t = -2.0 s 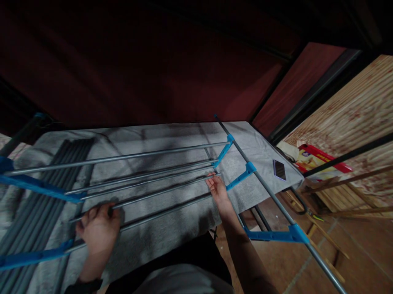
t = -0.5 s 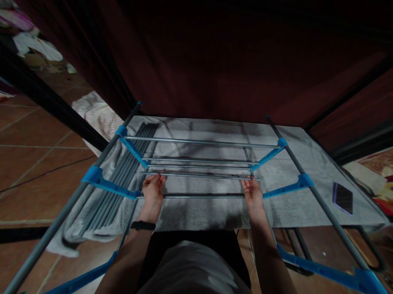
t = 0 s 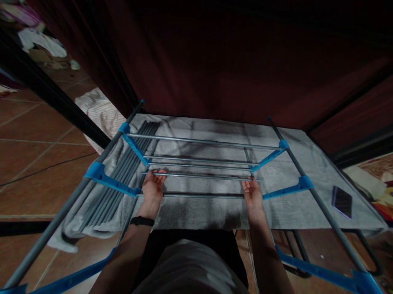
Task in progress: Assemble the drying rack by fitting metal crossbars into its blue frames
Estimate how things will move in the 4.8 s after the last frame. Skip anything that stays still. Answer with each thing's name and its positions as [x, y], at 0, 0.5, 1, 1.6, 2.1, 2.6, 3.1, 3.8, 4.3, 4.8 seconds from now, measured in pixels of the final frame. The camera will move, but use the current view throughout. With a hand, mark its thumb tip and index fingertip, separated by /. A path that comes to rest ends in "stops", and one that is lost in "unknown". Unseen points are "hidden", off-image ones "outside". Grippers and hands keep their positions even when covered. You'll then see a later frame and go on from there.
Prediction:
left hand: [151, 172]/[156, 172] [151, 169]/[154, 174] [159, 169]/[158, 175] [172, 172]/[168, 174] [171, 171]/[168, 177] [171, 171]/[167, 177] [160, 170]/[164, 172] [156, 172]/[158, 171] [162, 173]/[163, 171] [183, 177]/[179, 177]

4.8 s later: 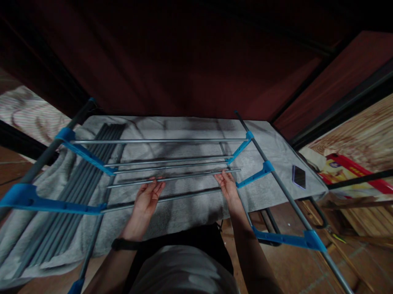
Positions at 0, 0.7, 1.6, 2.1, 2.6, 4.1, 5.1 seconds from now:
left hand: [157, 182]/[152, 183] [172, 184]/[170, 184] [169, 192]/[179, 184] [170, 191]/[179, 182] [170, 190]/[179, 182] [166, 184]/[170, 180] [166, 185]/[166, 182]

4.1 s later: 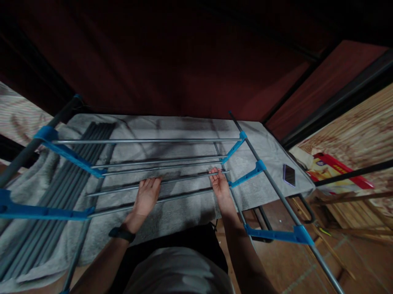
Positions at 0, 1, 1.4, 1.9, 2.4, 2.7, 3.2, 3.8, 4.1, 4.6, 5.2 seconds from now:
silver metal crossbar: [173, 180] [172, 180] [169, 181] [170, 179] [169, 180] [169, 179] [174, 178] [171, 177] [174, 177] [176, 171] [184, 169]
left hand: [159, 185]/[164, 181] [159, 186]/[160, 183] [156, 186]/[160, 183] [139, 186]/[143, 183] [127, 189]/[132, 183] [128, 189]/[133, 182] [129, 188]/[133, 184] [127, 188]/[131, 181] [129, 187]/[130, 183] [128, 185]/[129, 181] [143, 183]/[145, 179]

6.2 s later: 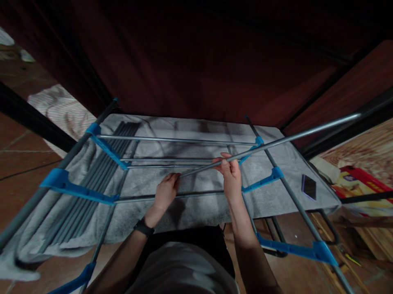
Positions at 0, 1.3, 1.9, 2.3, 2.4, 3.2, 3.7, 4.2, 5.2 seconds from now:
silver metal crossbar: [224, 161] [225, 114] [174, 159] [182, 168] [183, 168] [177, 171] [179, 173] [177, 175] [180, 176]
left hand: [178, 180]/[181, 175] [179, 171]/[182, 169] [176, 165]/[173, 159] [176, 170]/[175, 165] [175, 169]/[175, 165] [156, 168]/[155, 170] [155, 171]/[156, 171] [158, 170]/[155, 176] [156, 171]/[151, 180]
right hand: [224, 160]/[222, 156] [211, 157]/[208, 151] [204, 170]/[196, 159] [205, 174]/[196, 165] [205, 175]/[196, 166] [222, 176]/[219, 171] [234, 176]/[241, 171] [234, 178]/[239, 179] [235, 177]/[235, 179]

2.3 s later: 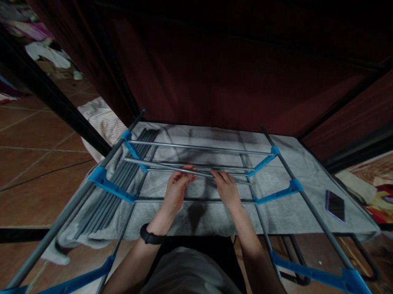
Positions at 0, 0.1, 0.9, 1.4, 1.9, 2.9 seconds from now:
silver metal crossbar: [198, 173] [198, 173] [191, 175] [193, 178] [192, 179] [194, 181]
left hand: [193, 174]/[192, 169] [192, 173]/[192, 170] [173, 172]/[173, 173] [172, 174]/[173, 174] [175, 174]/[173, 179] [173, 175]/[168, 182]
right hand: [219, 181]/[210, 171] [219, 181]/[210, 172] [235, 184]/[232, 179] [248, 184]/[256, 180] [248, 187]/[253, 189] [248, 186]/[249, 188]

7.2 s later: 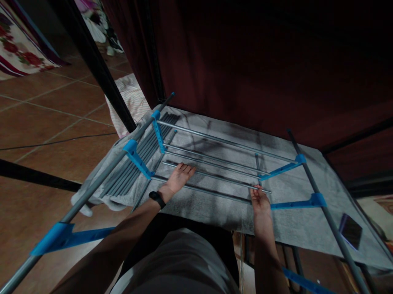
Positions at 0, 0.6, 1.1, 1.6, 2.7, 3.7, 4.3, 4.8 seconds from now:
silver metal crossbar: [211, 175] [213, 175] [214, 175] [215, 168] [218, 162] [216, 153] [219, 149] [212, 151]
left hand: [187, 173]/[196, 172] [187, 173]/[196, 170] [189, 173]/[195, 171] [189, 170]/[192, 166] [193, 161]/[196, 158] [198, 151]/[199, 147] [200, 146]/[201, 143] [198, 148]/[202, 146]

